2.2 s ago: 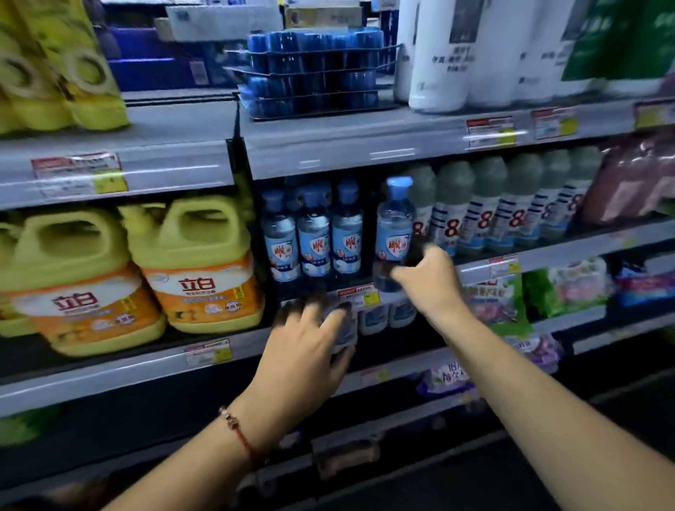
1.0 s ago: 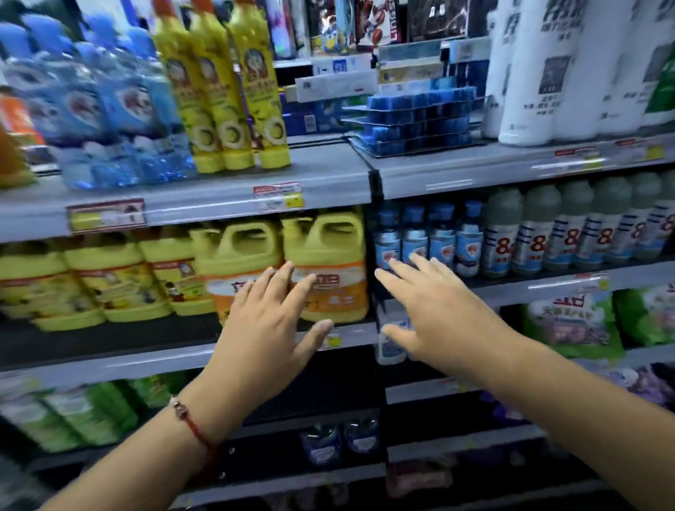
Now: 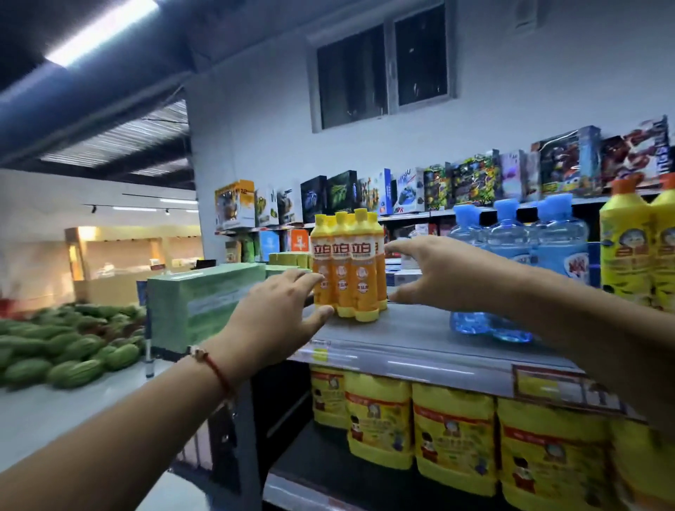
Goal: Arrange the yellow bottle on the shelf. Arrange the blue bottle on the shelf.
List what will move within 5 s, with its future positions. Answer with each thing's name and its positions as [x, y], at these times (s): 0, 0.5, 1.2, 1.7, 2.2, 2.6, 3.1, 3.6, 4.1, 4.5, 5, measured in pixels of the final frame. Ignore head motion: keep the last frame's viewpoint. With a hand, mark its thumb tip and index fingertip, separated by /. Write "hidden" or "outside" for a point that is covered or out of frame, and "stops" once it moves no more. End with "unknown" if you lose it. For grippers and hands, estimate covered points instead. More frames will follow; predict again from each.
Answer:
clear blue detergent bottle: [562, 258] [562, 258] [562, 258] [562, 258] [562, 258] [562, 258] [562, 258] [562, 258] [562, 258] [562, 258] [565, 271]
left hand: [335, 305]/[323, 271] [325, 256]/[313, 219] [322, 265]/[315, 230] [323, 266]/[320, 243] [320, 272]/[319, 245] [322, 272]/[320, 248] [328, 285]/[324, 257] [308, 262]/[316, 241] [417, 265]/[417, 220] [500, 272]/[479, 197] [516, 277]/[524, 214]
right hand: [385, 294]/[379, 239] [349, 239]/[359, 198] [336, 226]/[364, 194] [333, 245]/[330, 223] [350, 247]/[361, 209] [352, 243]/[361, 202] [352, 277]/[362, 257] [352, 279]/[366, 240] [452, 247]/[454, 204] [534, 240]/[533, 177] [533, 242]/[554, 190]

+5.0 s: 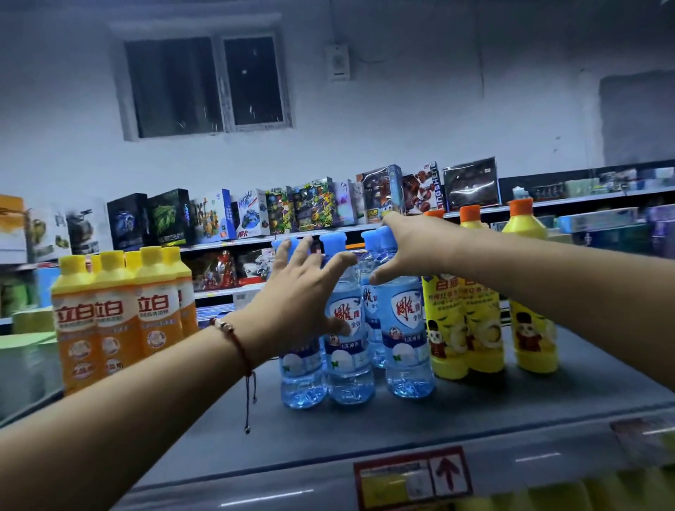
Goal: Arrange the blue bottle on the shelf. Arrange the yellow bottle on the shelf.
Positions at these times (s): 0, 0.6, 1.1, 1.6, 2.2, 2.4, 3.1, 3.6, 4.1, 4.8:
clear blue detergent bottle: [297, 332] [300, 324] [300, 317] [301, 318] [298, 307] stops
clear blue detergent bottle: [402, 313] [391, 310] stops
yellow bottle with orange cap: [530, 290] [530, 290] [530, 290] [530, 290] [530, 290] [530, 290] [527, 284] [519, 286] stops
left hand: [356, 328]/[356, 249] [344, 337]/[326, 251] [320, 368]/[293, 321] [323, 369]/[298, 333] [393, 345]/[370, 272] [427, 308]/[403, 239] [451, 269]/[442, 218] [456, 268]/[444, 220] [470, 269]/[443, 217] [498, 292]/[481, 211]
right hand: [368, 283]/[381, 221] [369, 297]/[388, 213] [379, 348]/[395, 297] [379, 363]/[402, 310] [419, 351]/[410, 285] [489, 297]/[476, 240] [506, 257]/[494, 212] [483, 233]/[474, 167] [478, 253]/[440, 205] [497, 267]/[495, 260]

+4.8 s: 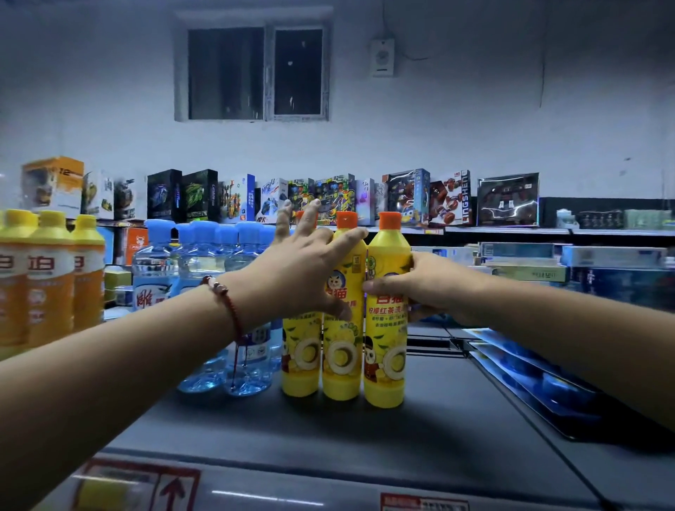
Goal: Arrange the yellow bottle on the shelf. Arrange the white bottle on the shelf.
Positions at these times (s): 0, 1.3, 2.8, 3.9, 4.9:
yellow bottle with orange cap: [302, 316] [304, 302] [288, 281] hidden hidden
yellow bottle with orange cap: [343, 307] [343, 303] [325, 296] hidden hidden
left hand: [357, 313]/[364, 219] [324, 322]/[300, 240] [337, 348]/[320, 292] outside outside
right hand: [361, 284]/[371, 277] [332, 259]/[329, 208] [370, 369]/[384, 286] outside outside

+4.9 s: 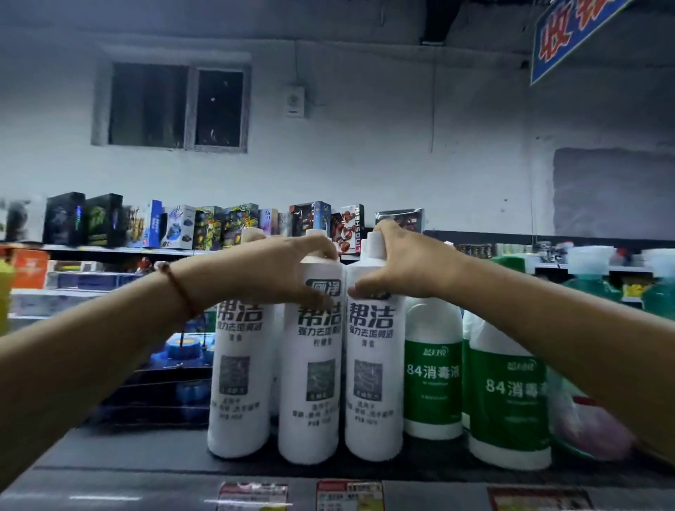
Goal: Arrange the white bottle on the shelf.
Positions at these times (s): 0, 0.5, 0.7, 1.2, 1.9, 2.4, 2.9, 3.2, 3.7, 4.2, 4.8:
tall white cleaner bottle: [242, 346] [242, 346] [242, 346] [242, 346] [243, 337] [257, 338] [259, 325] stops
tall white cleaner bottle: [312, 348] [315, 346] [316, 346] [314, 346] [313, 341] [308, 341] [304, 338] [312, 341] [314, 341] [316, 330] [316, 330]
left hand: [336, 305]/[338, 266] [322, 293]/[352, 250] [319, 297]/[351, 256] [316, 324]/[348, 256] [269, 362]/[219, 288] [283, 372]/[259, 323] [303, 369]/[265, 266] [320, 410]/[329, 296] [317, 414]/[326, 299] [418, 356]/[401, 292] [469, 273]/[438, 253]
right hand: [347, 292]/[371, 240] [365, 302]/[372, 232] [366, 301]/[369, 238] [383, 297]/[369, 239] [344, 308]/[372, 217] [306, 323]/[294, 228] [321, 309]/[315, 217] [349, 306]/[382, 245] [355, 306]/[377, 258] [437, 310]/[432, 253] [499, 302]/[511, 265]

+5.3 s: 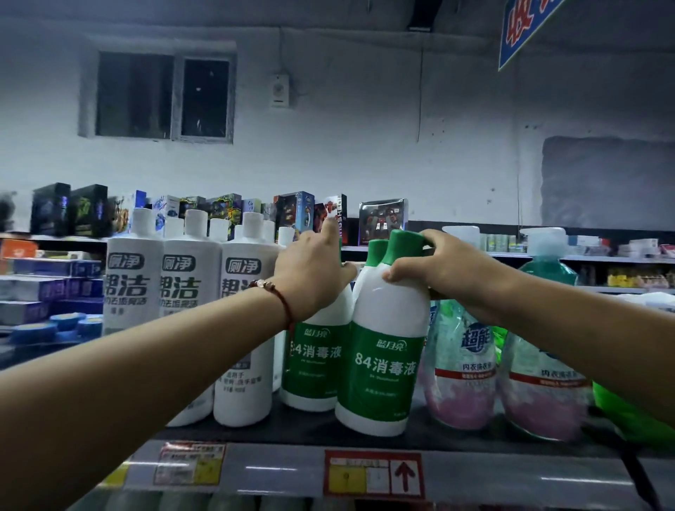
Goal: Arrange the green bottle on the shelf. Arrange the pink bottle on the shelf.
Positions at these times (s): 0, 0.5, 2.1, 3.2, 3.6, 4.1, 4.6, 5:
green and white disinfectant bottle: [385, 333] [407, 335] [383, 340] [373, 331] stops
green and white disinfectant bottle: [364, 284] [364, 284] [386, 283] [399, 302] [403, 309] stops
pink and teal pump bottle: [461, 335] [461, 335] [461, 335] [462, 333] [459, 335] [490, 334] [488, 334] [494, 334]
pink and teal pump bottle: [428, 314] [428, 314] [428, 314] [428, 314] [428, 314] [428, 314] [433, 306] [443, 305]
left hand: [352, 261]/[331, 234] [342, 248]/[324, 240] [408, 286]/[382, 223] [508, 285]/[492, 212] [506, 289]/[478, 211] [549, 320]/[505, 222] [544, 329]/[500, 229] [539, 330]/[507, 230]
right hand: [383, 275]/[394, 253] [389, 267]/[398, 254] [359, 243]/[372, 260] [532, 280]/[562, 218] [523, 304]/[536, 277] [520, 257]/[517, 204] [427, 268]/[434, 268] [423, 270]/[446, 274]

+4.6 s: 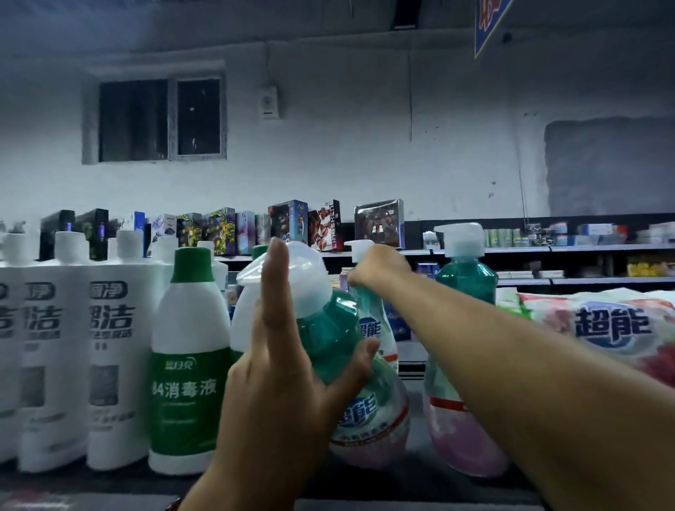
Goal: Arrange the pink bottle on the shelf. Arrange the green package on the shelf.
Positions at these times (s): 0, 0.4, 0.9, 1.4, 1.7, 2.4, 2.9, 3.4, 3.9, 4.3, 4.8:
pink and teal pump bottle: [343, 358] [343, 360] [371, 355] [371, 358] [373, 356] [369, 349] [365, 342] [365, 349] stops
pink and teal pump bottle: [466, 353] [466, 353] [466, 353] [474, 353] [470, 351] [457, 347] [456, 342] [461, 347] stops
pink and teal pump bottle: [371, 316] [371, 316] [395, 339] [402, 332] stops
green floral detergent bag: [601, 353] [601, 353] [601, 353] [601, 353] [601, 353] [601, 353] [601, 353] [639, 395] [638, 386] [614, 385] [626, 384]
left hand: [390, 353]/[282, 234] [384, 354]/[284, 235] [407, 331]/[347, 205] [417, 302]/[367, 203] [414, 322]/[369, 226] [398, 369]/[354, 292] [403, 365]/[352, 299] [535, 431]/[498, 351] outside outside [659, 381]/[604, 322]
right hand: [355, 275]/[367, 274] [342, 279]/[367, 281] [359, 249]/[366, 261] [438, 263]/[478, 196] [431, 299]/[450, 276] [432, 362]/[448, 324] [432, 362]/[473, 333] [565, 407]/[564, 327] [587, 272]/[575, 266] [571, 310]/[561, 317] [603, 288]/[579, 251]

